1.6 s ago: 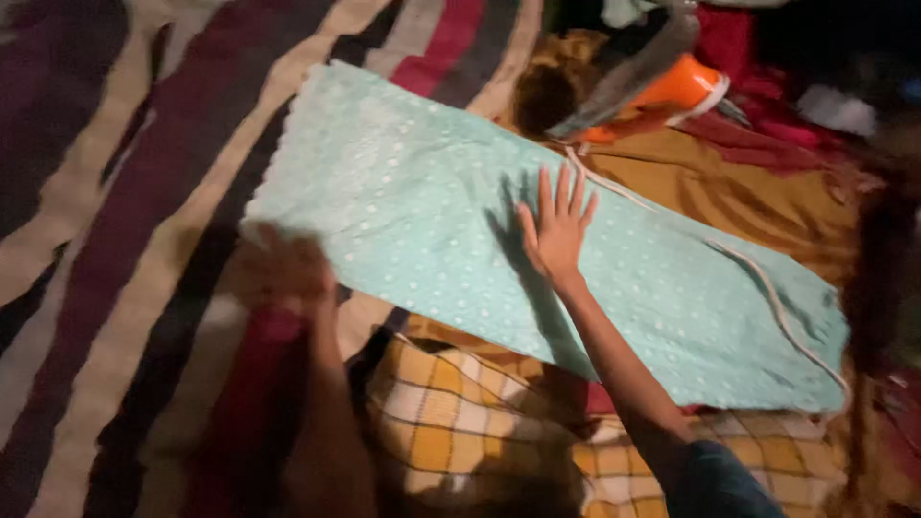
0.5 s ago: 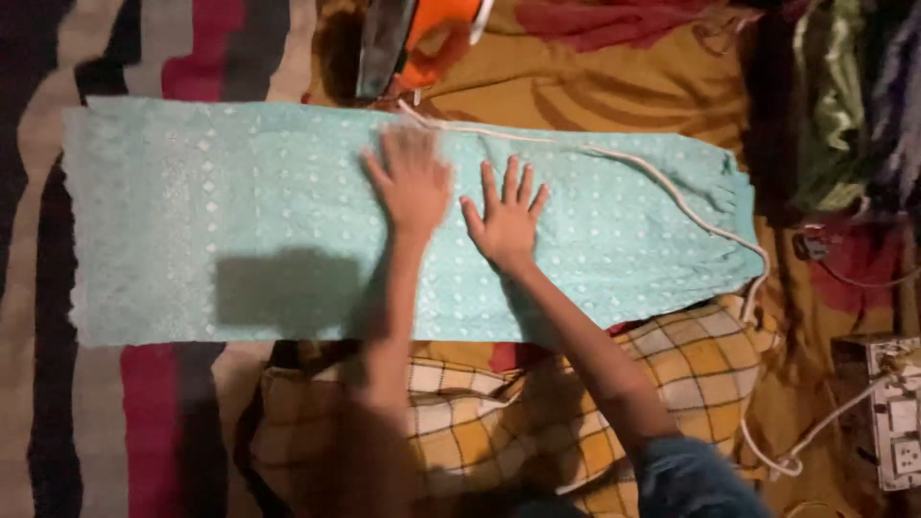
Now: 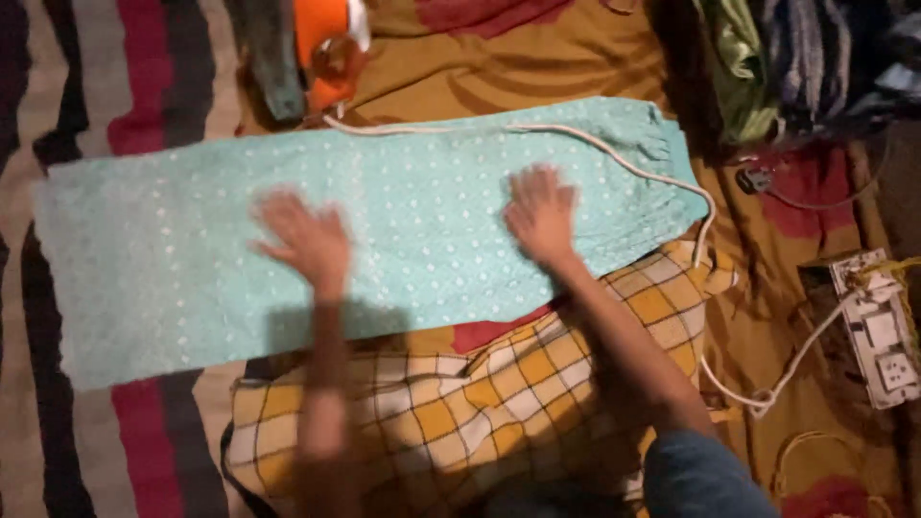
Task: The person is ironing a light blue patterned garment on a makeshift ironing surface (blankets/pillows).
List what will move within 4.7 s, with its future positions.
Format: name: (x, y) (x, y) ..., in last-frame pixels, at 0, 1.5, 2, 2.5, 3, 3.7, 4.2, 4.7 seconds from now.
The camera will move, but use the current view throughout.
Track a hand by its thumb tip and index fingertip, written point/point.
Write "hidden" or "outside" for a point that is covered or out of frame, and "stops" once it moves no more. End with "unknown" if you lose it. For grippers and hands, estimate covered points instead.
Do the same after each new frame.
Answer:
left hand: (338, 213)/(291, 196) (429, 234)/(391, 201) (428, 234)/(381, 202) (424, 235)/(376, 203) (331, 277)/(277, 265) (358, 257)/(317, 228) (184, 286)/(144, 276) (120, 283)/(71, 285)
right hand: (510, 218)/(518, 183) (583, 159)/(606, 123) (595, 150)/(614, 122) (545, 173)/(556, 134) (570, 185)/(584, 148) (454, 256)/(460, 214) (413, 283)/(420, 242) (415, 272)/(423, 233)

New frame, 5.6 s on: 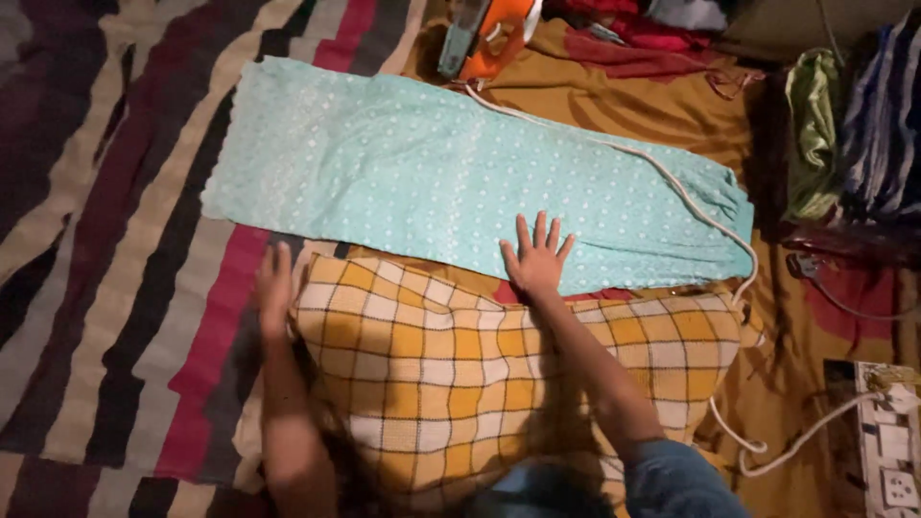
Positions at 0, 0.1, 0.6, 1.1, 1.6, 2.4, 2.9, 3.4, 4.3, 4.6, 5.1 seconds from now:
white iron power cord: (665, 173) (665, 173) (665, 173) (665, 173) (665, 173) (665, 173) (665, 173) (701, 185) (730, 175) (785, 179) (741, 199)
left hand: (284, 247)/(269, 237) (303, 215)/(279, 202) (319, 223)/(291, 201) (344, 162)/(298, 136) (364, 172)/(342, 136) (352, 175)/(330, 148) (388, 163)/(373, 124) (446, 186)/(427, 137) (730, 233)/(737, 214) (761, 208)/(757, 184) (780, 174)/(769, 199)
right hand: (502, 243)/(521, 214) (502, 241)/(524, 212) (525, 245)/(544, 217) (522, 244)/(540, 217) (525, 246)/(544, 220) (520, 251)/(539, 223) (548, 243)/(560, 229) (718, 189)/(714, 194) (753, 181)/(752, 168) (768, 249)/(789, 260) (772, 247)/(765, 265)

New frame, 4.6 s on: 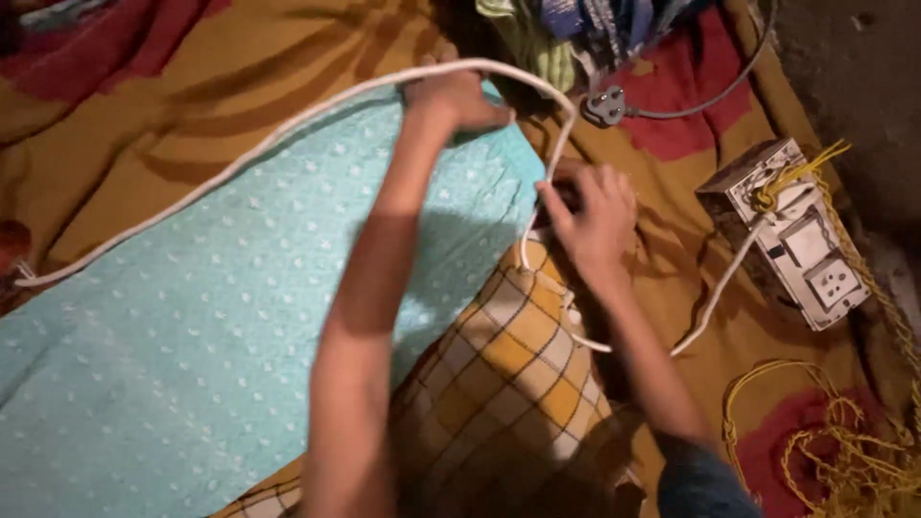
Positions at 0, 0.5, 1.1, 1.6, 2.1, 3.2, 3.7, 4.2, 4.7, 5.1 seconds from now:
orange and white clothes iron: (10, 256) hidden hidden hidden hidden (239, 308) (326, 290) (290, 220) (317, 292) (291, 260)
white iron power cord: (497, 69) (489, 110) (478, 106) (512, 71) (347, 145) stops
left hand: (501, 110)/(479, 66) (472, 117)/(491, 138) (420, 117)/(415, 102) (220, 361)/(150, 348) (219, 354)/(148, 339) (161, 364)/(117, 358) (258, 353)/(190, 342) (270, 356)/(202, 348) (266, 353)/(206, 341) (239, 354)/(196, 340)
right hand: (536, 184)/(567, 177) (543, 158)/(551, 180) (537, 158)/(534, 172) (555, 135)/(556, 131) (60, 281)/outside (248, 235)/(256, 212) (332, 255)/(352, 223) (298, 171)/(304, 145) (324, 253)/(315, 233) (309, 228)/(292, 197)

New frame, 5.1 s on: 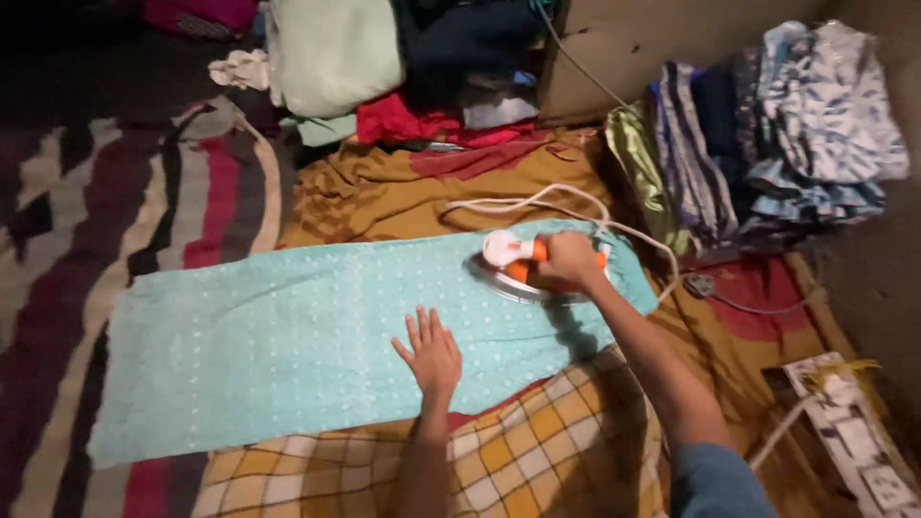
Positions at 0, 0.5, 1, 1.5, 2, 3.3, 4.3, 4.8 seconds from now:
orange and white clothes iron: (538, 263) (535, 287) (532, 274) (558, 267) hidden (501, 294) (507, 311) (506, 250)
left hand: (447, 329)/(431, 307) (457, 339)/(436, 316) (455, 345)/(433, 320) (482, 343)/(455, 307) (396, 357)/(399, 326) (455, 392)/(415, 310) (455, 395)/(420, 313) (459, 347)/(421, 314)
right hand: (541, 262)/(539, 244) (545, 281)/(541, 259) (537, 270)/(539, 254) (566, 262)/(572, 252) unknown

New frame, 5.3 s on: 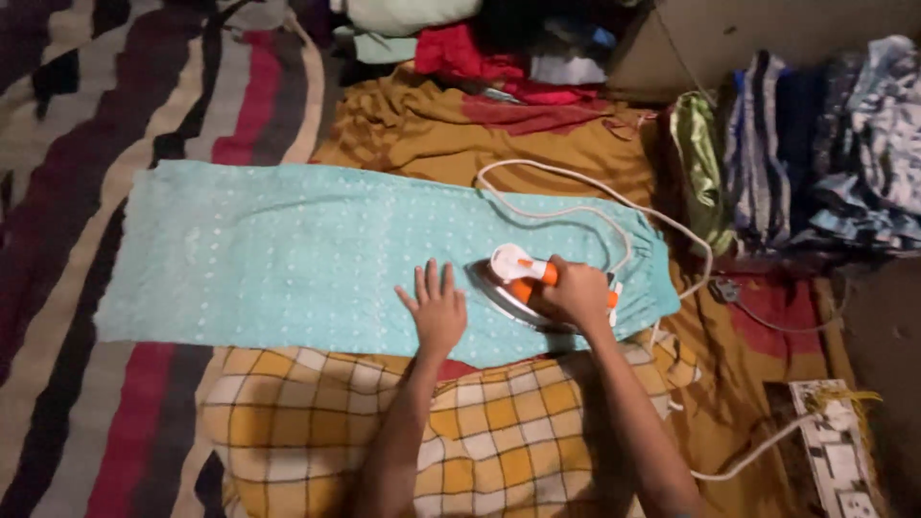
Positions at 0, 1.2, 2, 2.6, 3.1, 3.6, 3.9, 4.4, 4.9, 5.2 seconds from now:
orange and white clothes iron: (544, 289) (523, 237) (490, 255) (492, 155) (652, 130) (659, 163) (642, 158) stops
light blue patterned garment: (381, 265) (381, 265) (381, 265) (381, 265) (381, 265) (381, 265) (387, 274) (421, 262) (377, 273) (381, 262)
left hand: (460, 294)/(444, 268) (457, 295)/(440, 269) (407, 294)/(393, 268) (419, 285)/(391, 260) (412, 285)/(385, 256) (419, 297)/(392, 266) (397, 252)/(391, 246) (452, 187)/(441, 171) (324, 269)/(298, 238) (351, 239)/(328, 204)
right hand: (544, 280)/(553, 274) (527, 235)/(535, 228) (504, 253)/(507, 238) (508, 148)/(523, 136) (648, 155)/(665, 140) (631, 180)/(650, 171) (614, 236)/(653, 196) (648, 239)/(675, 218) (582, 263)/(601, 243) (448, 274)/(457, 242)

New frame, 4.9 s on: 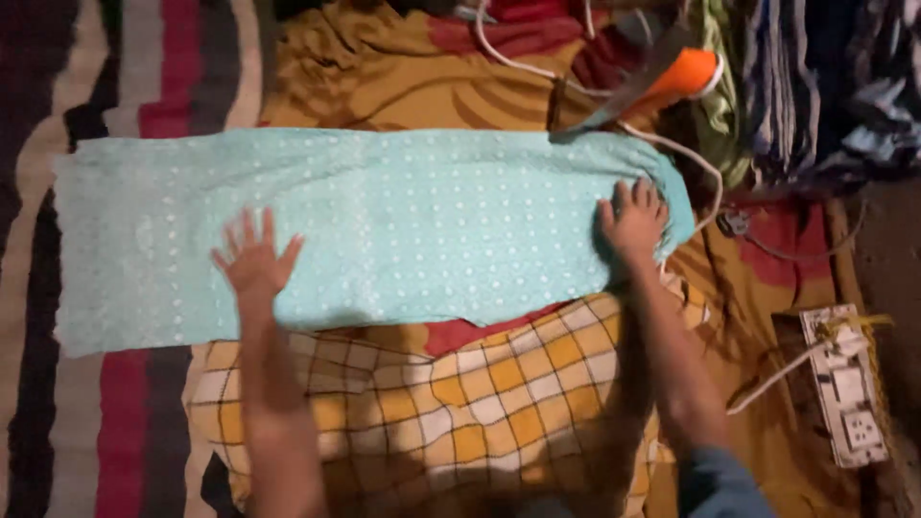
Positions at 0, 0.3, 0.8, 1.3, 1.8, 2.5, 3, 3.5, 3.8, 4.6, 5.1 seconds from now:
left hand: (312, 231)/(279, 199) (336, 196)/(305, 159) (353, 219)/(320, 182) (356, 204)/(326, 177) (424, 249)/(399, 213) (387, 217)/(351, 192) (387, 238)/(364, 198) (470, 244)/(449, 200) stops
right hand: (589, 201)/(609, 177) (446, 225)/(452, 189) (378, 175)/(380, 139) (463, 262)/(460, 228) (521, 244)/(526, 207) (613, 226)/(630, 204) (628, 244)/(634, 211) (654, 216)/(672, 176) (635, 163)/(664, 127) (597, 167)/(616, 151) (515, 168)/(522, 134)

